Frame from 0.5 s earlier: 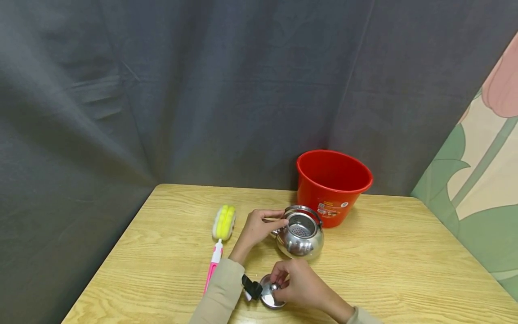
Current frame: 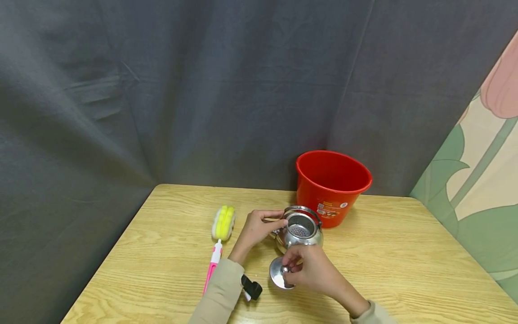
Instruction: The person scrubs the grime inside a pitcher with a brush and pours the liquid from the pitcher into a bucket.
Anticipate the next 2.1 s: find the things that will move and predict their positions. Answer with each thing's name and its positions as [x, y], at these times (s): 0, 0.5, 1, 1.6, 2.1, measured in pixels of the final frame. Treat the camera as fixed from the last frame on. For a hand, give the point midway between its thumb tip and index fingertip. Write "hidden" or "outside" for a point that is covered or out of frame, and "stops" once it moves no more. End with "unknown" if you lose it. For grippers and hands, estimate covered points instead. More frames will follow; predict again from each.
round steel kettle lid: [283, 273] [298, 242] [302, 225] [302, 223] hidden
right hand: [291, 272] [304, 243] [310, 224] [309, 221] unknown

